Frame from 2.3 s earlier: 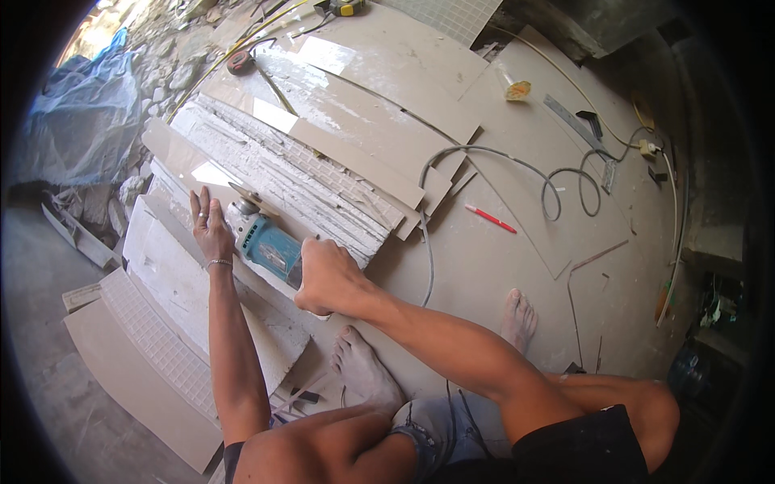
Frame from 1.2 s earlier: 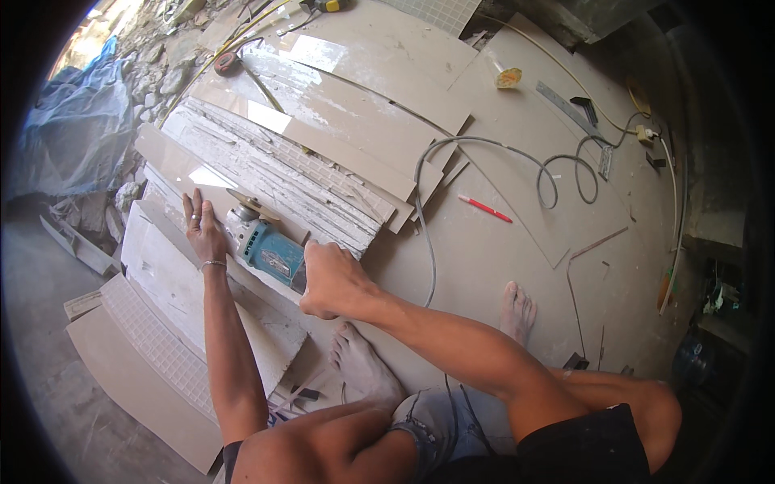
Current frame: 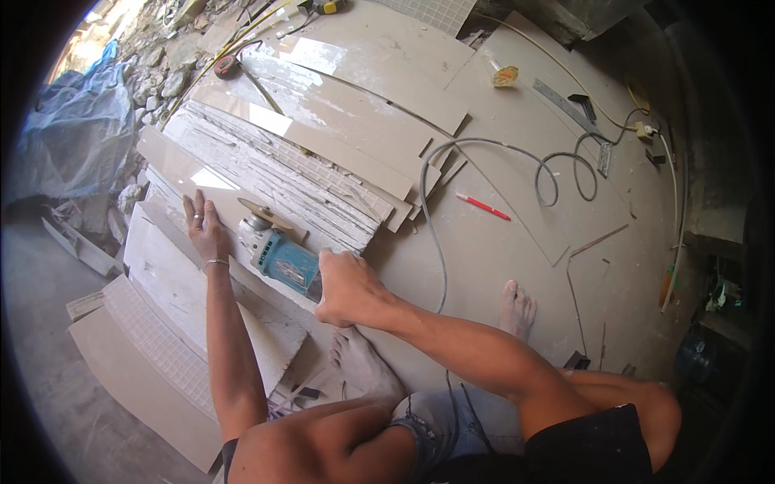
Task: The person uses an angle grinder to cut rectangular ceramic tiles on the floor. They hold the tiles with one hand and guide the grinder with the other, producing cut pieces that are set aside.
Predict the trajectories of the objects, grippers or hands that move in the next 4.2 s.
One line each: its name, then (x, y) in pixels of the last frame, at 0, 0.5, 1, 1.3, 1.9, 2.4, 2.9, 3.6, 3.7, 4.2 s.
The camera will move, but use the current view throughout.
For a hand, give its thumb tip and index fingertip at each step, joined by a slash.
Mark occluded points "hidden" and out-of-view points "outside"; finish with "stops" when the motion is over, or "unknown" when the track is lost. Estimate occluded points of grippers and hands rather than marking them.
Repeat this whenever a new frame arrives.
teal angle grinder: (288, 263) (288, 262) (292, 264) (294, 266) (302, 272) (309, 276) (314, 279) (302, 273) (295, 265) (296, 265)
right hand: (331, 300)/(334, 276) (330, 303)/(334, 276) (334, 306)/(336, 278) (335, 309)/(339, 280) (339, 310)/(347, 283) (349, 315)/(352, 289) (351, 318)/(357, 290) (341, 312)/(348, 285) (336, 304)/(339, 279) (334, 304)/(339, 276)

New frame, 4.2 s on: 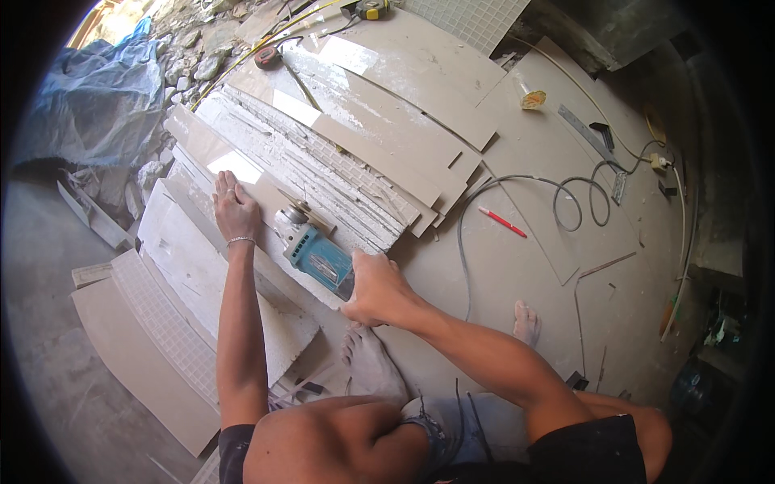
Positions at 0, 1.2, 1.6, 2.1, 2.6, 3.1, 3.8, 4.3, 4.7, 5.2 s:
teal angle grinder: (321, 258) (324, 260) (322, 259) (345, 279) (326, 262) (335, 268) (326, 260) (342, 273) (362, 277) (307, 133)
right hand: (355, 300)/(362, 273) (356, 299)/(366, 276) (352, 299)/(363, 273) (375, 319)/(383, 290) (361, 300)/(365, 277) (368, 309)/(374, 282) (361, 300)/(365, 275) (371, 312)/(379, 284) (383, 316)/(388, 285) (327, 196)/(338, 179)

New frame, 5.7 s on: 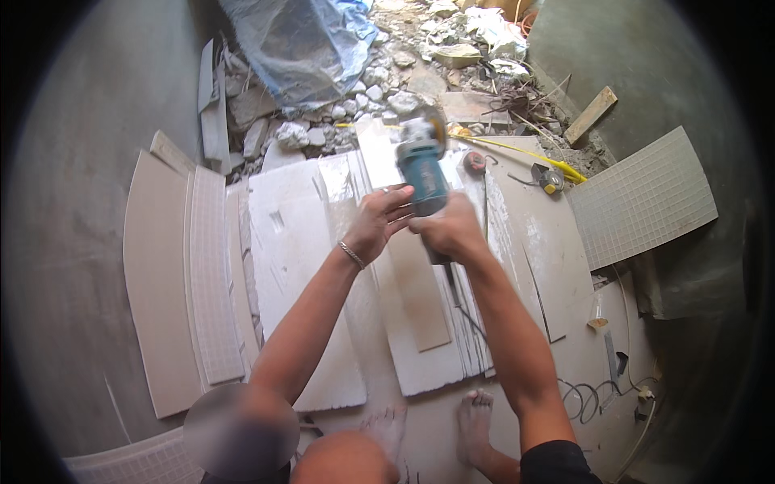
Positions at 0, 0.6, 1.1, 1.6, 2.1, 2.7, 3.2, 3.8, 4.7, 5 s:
teal angle grinder: (425, 179) (467, 172) (487, 207) (417, 194) (389, 177) stops
long beige tile strip: (409, 248) (396, 229) (407, 244) (415, 251) stops
left hand: (403, 190)/(414, 191) (362, 129)/(341, 122) (375, 161)/(370, 146) (375, 185)/(366, 166) (368, 190)/(369, 174) stops
right hand: (412, 223)/(425, 212) (452, 212)/(463, 207) (470, 249)/(476, 239) (407, 233)/(424, 224) (383, 216)/(398, 209) (376, 217)/(392, 209) (375, 216)/(391, 207) (375, 216)/(394, 207) (378, 222)/(394, 217) (377, 214)/(392, 208)

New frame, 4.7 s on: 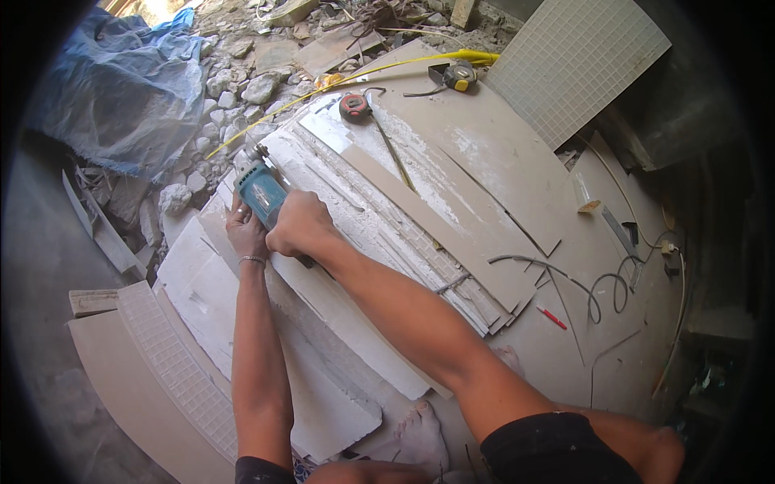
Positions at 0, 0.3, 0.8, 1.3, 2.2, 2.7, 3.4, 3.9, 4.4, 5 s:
teal angle grinder: (263, 194) (259, 188) (254, 184) (263, 196) (263, 191) (269, 203) (279, 213) (268, 201) (279, 213) (280, 215)
right hand: (279, 242)/(296, 221) (274, 233)/(288, 212) (269, 226)/(285, 205) (281, 244)/(294, 221) (278, 239)/(295, 215) (290, 254)/(303, 229) (297, 263)/(313, 244) (286, 252)/(303, 229) (301, 268)/(314, 245) (300, 267)/(316, 248)

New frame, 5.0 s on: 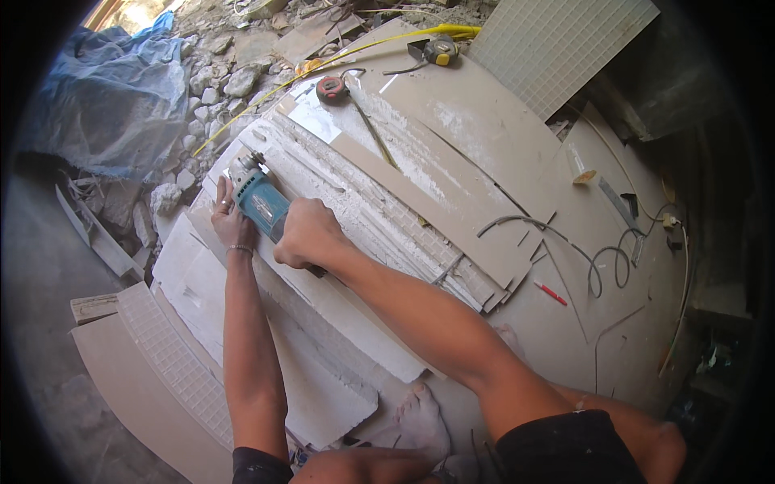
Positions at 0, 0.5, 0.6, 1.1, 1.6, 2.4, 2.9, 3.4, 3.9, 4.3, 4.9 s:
teal angle grinder: (263, 203) (255, 195) (256, 197) (275, 216) (266, 207) (277, 220) (281, 224) (270, 211) (279, 220) (291, 231) (276, 217)
right hand: (286, 253)/(301, 233) (274, 243)/(291, 219) (277, 245)/(293, 224) (301, 266)/(315, 250) (292, 258)/(303, 235) (307, 274)/(320, 255) (312, 277)/(322, 258) (296, 263)/(309, 241) (306, 276)/(318, 253) (322, 287)/(332, 265) (303, 271)/(315, 248)

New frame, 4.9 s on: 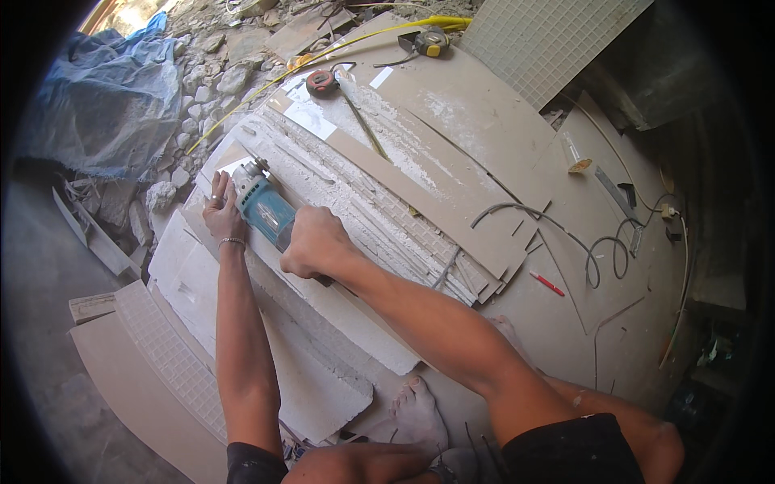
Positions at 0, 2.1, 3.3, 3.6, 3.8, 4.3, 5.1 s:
teal angle grinder: (268, 211) (302, 249) (296, 241) (310, 254) (312, 255) (303, 247) (318, 261)
right hand: (294, 264)/(307, 241) (336, 302)/(345, 277) (331, 294)/(341, 273) (345, 307)/(354, 286) (348, 310)/(357, 287) (337, 302)/(346, 281) (353, 313)/(361, 288)

